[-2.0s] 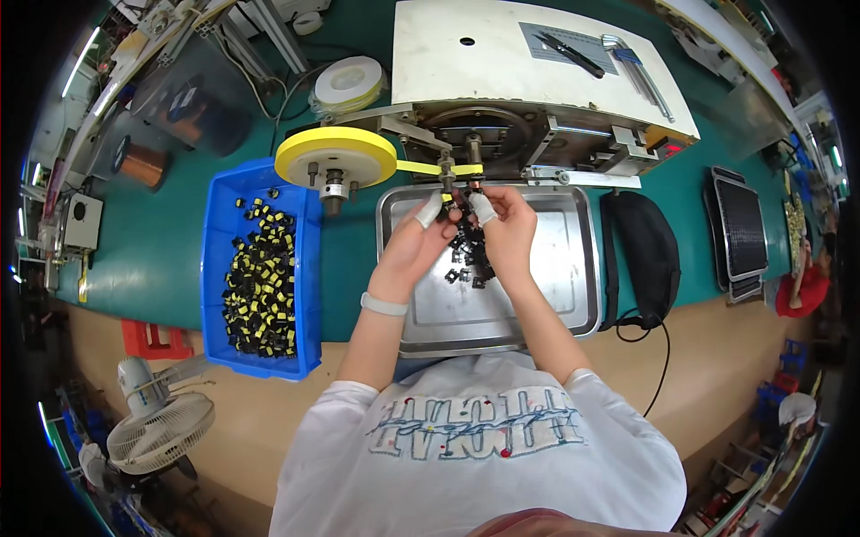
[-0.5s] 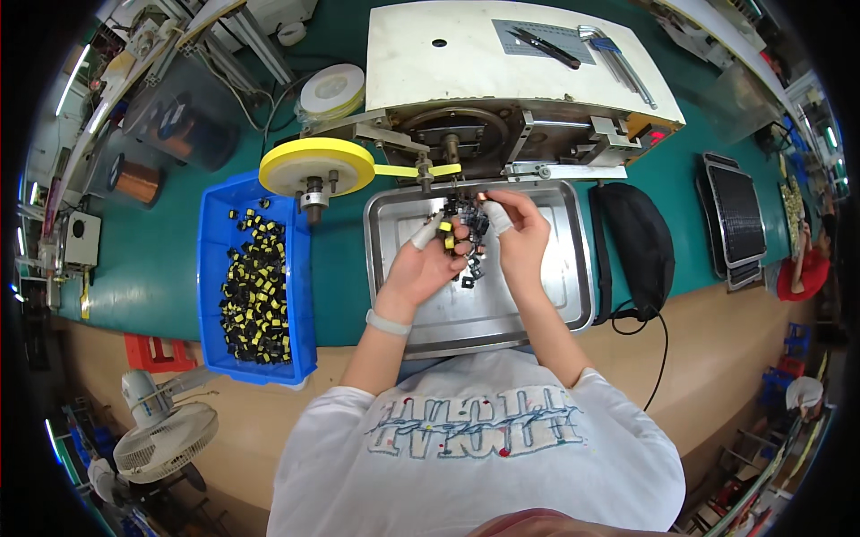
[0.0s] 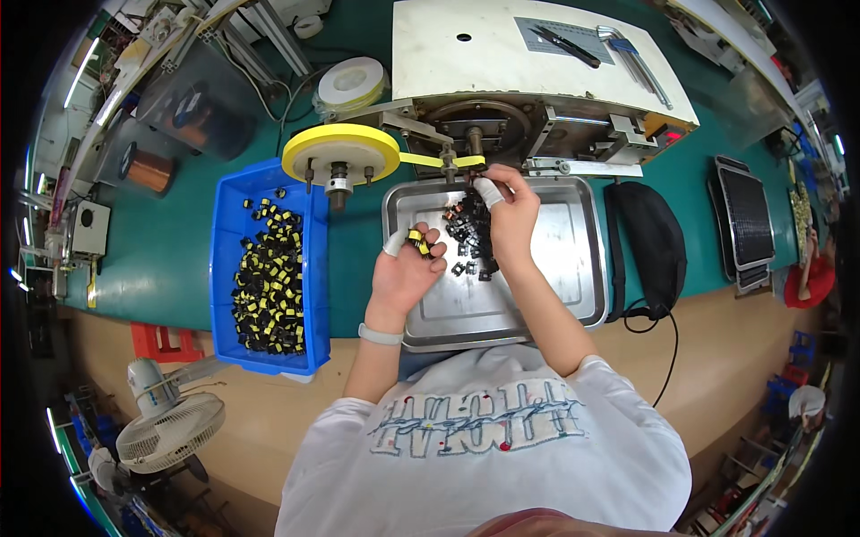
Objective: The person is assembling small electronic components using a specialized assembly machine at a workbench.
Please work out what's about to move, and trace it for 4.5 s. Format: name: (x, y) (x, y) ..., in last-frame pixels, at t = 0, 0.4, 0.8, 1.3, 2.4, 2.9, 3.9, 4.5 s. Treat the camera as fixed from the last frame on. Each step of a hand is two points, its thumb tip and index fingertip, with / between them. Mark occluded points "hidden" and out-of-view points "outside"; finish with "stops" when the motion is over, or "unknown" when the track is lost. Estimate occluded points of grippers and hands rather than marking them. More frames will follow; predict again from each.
handful of yellow-taped coils: (419, 242) (412, 254) (451, 217) (451, 240) (392, 267) (440, 216) (408, 271) (445, 220)
small black copper coil: hidden hidden (509, 212) (500, 196) hidden hidden hidden hidden
small black copper coil: hidden hidden hidden hidden hidden (484, 202) (474, 176) hidden
left hand: (404, 228)/(419, 232) (405, 224)/(419, 225) (447, 187)/(470, 182) (455, 215)/(476, 209) (378, 238)/(388, 243) (426, 186)/(452, 178) (394, 242)/(406, 248) (431, 191)/(460, 186)
right hand: (480, 185)/(484, 176) (514, 213)/(525, 197) (511, 221)/(513, 207) (510, 215)/(506, 191) (443, 205)/(451, 189) (483, 216)/(491, 205) (479, 193)/(486, 171) (496, 206)/(497, 190)

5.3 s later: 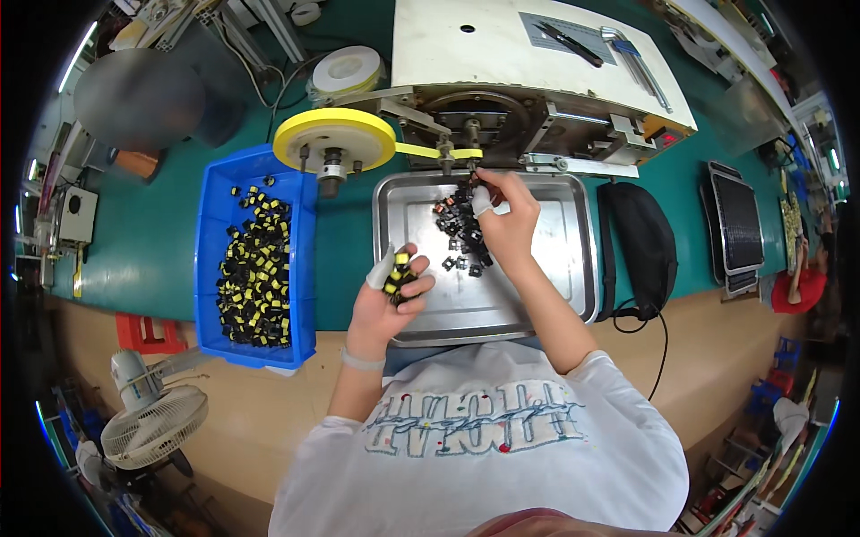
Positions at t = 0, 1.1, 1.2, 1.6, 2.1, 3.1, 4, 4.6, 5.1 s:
handful of yellow-taped coils: (399, 277) (406, 304) (414, 301) (423, 278) (420, 272) (472, 195) (394, 285) (397, 261) (460, 198)
small black copper coil: hidden hidden (471, 205) (514, 223) (528, 230) (526, 210) (477, 174) hidden hidden
left hand: (389, 253)/(409, 251) (385, 279)/(400, 272) (393, 276)/(410, 270) (407, 257)/(423, 247) (406, 243)/(425, 241) (458, 170)/(482, 171) (378, 263)/(395, 258) (381, 232)/(394, 231) (455, 172)/(476, 167)
right hand: (483, 195)/(480, 174) (478, 207)/(477, 184) (482, 216)/(478, 199) (523, 229)/(519, 221) (535, 234)/(533, 226) (533, 216)/(531, 210) (483, 183)/(485, 181) (478, 224)/(490, 202) (484, 224)/(486, 213)

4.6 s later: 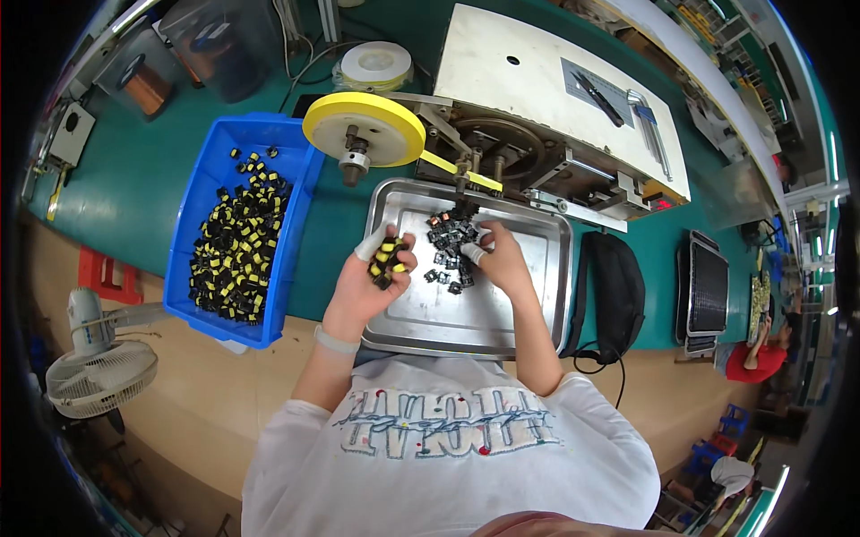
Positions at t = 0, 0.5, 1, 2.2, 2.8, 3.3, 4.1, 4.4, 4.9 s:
handful of yellow-taped coils: (387, 262) (459, 216) (429, 257) (383, 269) (371, 271) (364, 272) (452, 227) (459, 247) (223, 276)
small black copper coil: hidden hidden (482, 242) (476, 200) (482, 199) (478, 193) hidden hidden hidden
small black copper coil: hidden hidden hidden hidden hidden hidden (494, 256) (512, 244) (479, 199)
left hand: (377, 230)/(391, 232) (460, 190)/(481, 190) (430, 232)/(448, 228) (376, 247)/(393, 238) (361, 249)/(377, 243) (350, 248)/(369, 238) (454, 195)/(480, 199) (464, 211)/(481, 219) (202, 247)/(216, 236)
right hand: (468, 244)/(482, 225) (472, 245)/(475, 235) (491, 243)/(493, 237) (480, 211)/(488, 201) (479, 214)/(483, 205) (467, 213)/(470, 203) (498, 250)/(489, 252) (522, 241)/(510, 244) (481, 205)/(481, 206)

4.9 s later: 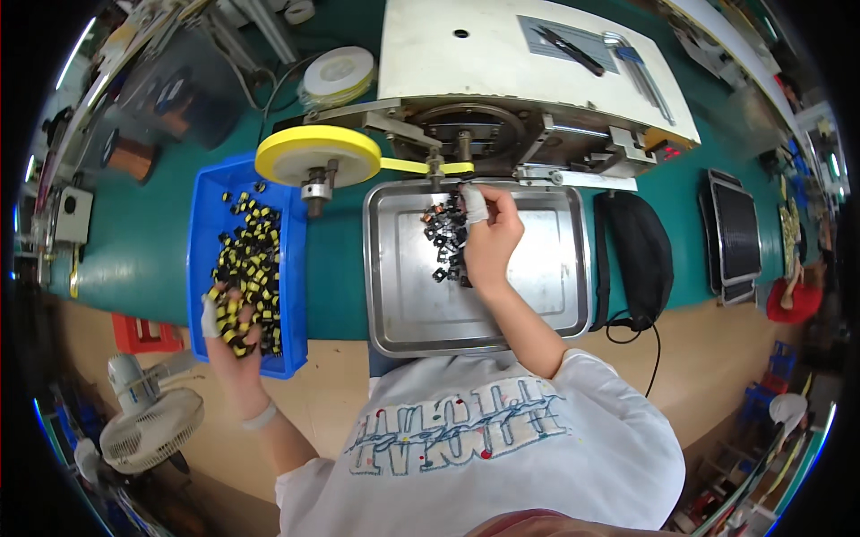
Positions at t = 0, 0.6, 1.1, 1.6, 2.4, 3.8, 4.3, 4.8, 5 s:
small black copper coil: (464, 189) (455, 180) (455, 180) (455, 180) hidden (372, 277) (388, 278) (437, 232) (462, 205)
small black copper coil: hidden hidden hidden (493, 211) (525, 234) (468, 180) (468, 180) hidden hidden
left hand: (208, 299)/(219, 285) (233, 289)/(225, 275) (284, 321)/(286, 303) (317, 317)/(322, 301) (422, 187)/(438, 184) (350, 273)/(364, 254) (363, 273)/(381, 256) (418, 207)/(446, 201) (441, 181)/(467, 182)
right hand: (468, 194)/(469, 195) (479, 213)/(489, 201) (466, 210)/(465, 192) (490, 226)/(481, 205) (506, 242)/(513, 230) (438, 223)/(470, 171) (442, 237)/(464, 195) (520, 234)/(506, 227) (530, 237)/(526, 225)

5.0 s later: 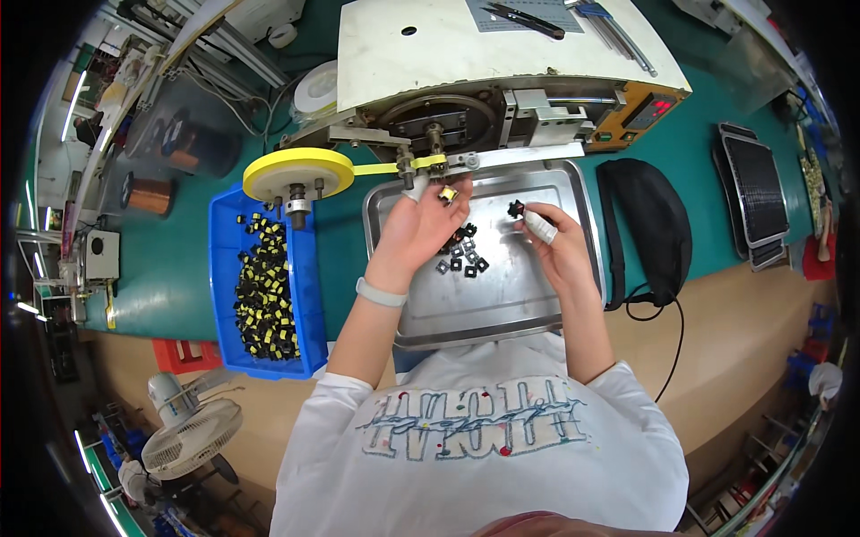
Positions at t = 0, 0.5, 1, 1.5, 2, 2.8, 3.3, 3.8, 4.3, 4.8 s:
small black copper coil: (516, 209) (515, 205) (455, 181) (449, 167) hidden hidden hidden hidden hidden hidden
small black copper coil: hidden hidden (518, 224) (518, 224) (527, 218) (471, 195) (439, 179) hidden hidden hidden
handful of yellow-taped coils: hidden (428, 242) (369, 277) (369, 276) (389, 256) (432, 237) (387, 276) (380, 273) (439, 198) (431, 234)
left hand: (428, 174)/(457, 171) (415, 233)/(440, 234) (355, 271)/(371, 264) (352, 269)/(377, 255) (379, 236)/(395, 233) (422, 222)/(445, 215) (376, 267)/(394, 251) (374, 253)/(386, 246) (429, 176)/(451, 170) (427, 213)/(448, 208)
right hand: (530, 218)/(525, 206) (512, 213)/(509, 196) (458, 182)/(460, 182) (449, 167)/(456, 170) (527, 221)/(526, 207) (480, 207)/(482, 188) (450, 189)/(450, 175) (487, 225)/(497, 210) (480, 249)/(480, 238) (488, 233)/(488, 230)

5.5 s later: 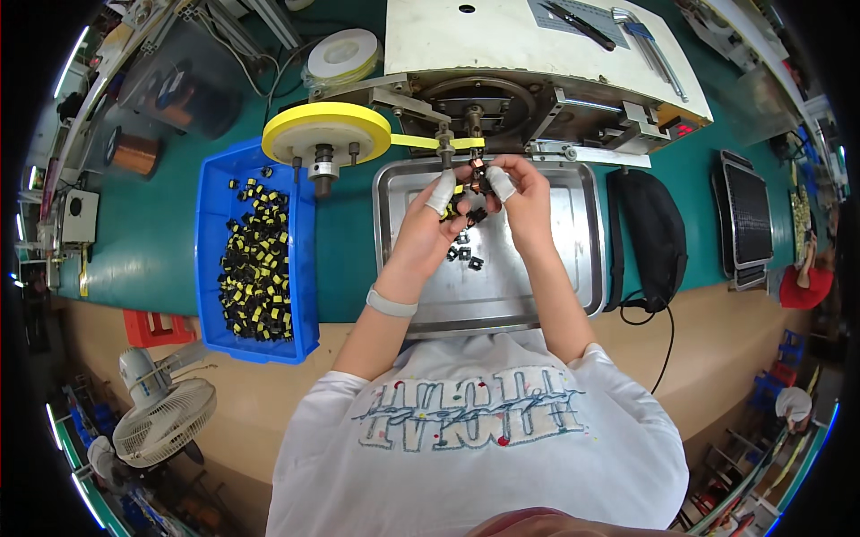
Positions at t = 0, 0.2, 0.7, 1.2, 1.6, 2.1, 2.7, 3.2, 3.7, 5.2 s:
handful of yellow-taped coils: (451, 204) (450, 201) (443, 206) (458, 207) (467, 195) (357, 274) hidden hidden hidden hidden
small black copper coil: hidden hidden (466, 191) (489, 202) (516, 189) (474, 164) hidden hidden hidden hidden
small black copper coil: hidden hidden hidden hidden hidden hidden (478, 198) (499, 212) (480, 166) hidden
left hand: (446, 180)/(467, 175) (445, 175)/(465, 167) (436, 179)/(457, 176) (449, 180)/(471, 181) (458, 171)/(480, 172) (347, 255)/(366, 234) (224, 287)/(223, 269) (443, 173)/(459, 168) (416, 222)/(434, 208) (472, 156)/(490, 159)
right hand: (487, 174)/(486, 171) (481, 173)/(480, 168) (479, 182)/(469, 180) (489, 212)/(492, 198) (515, 202)/(523, 189) (484, 180)/(486, 164) (476, 208)/(477, 186) (503, 218)/(501, 204) (486, 180)/(490, 167) (526, 196)/(524, 183)

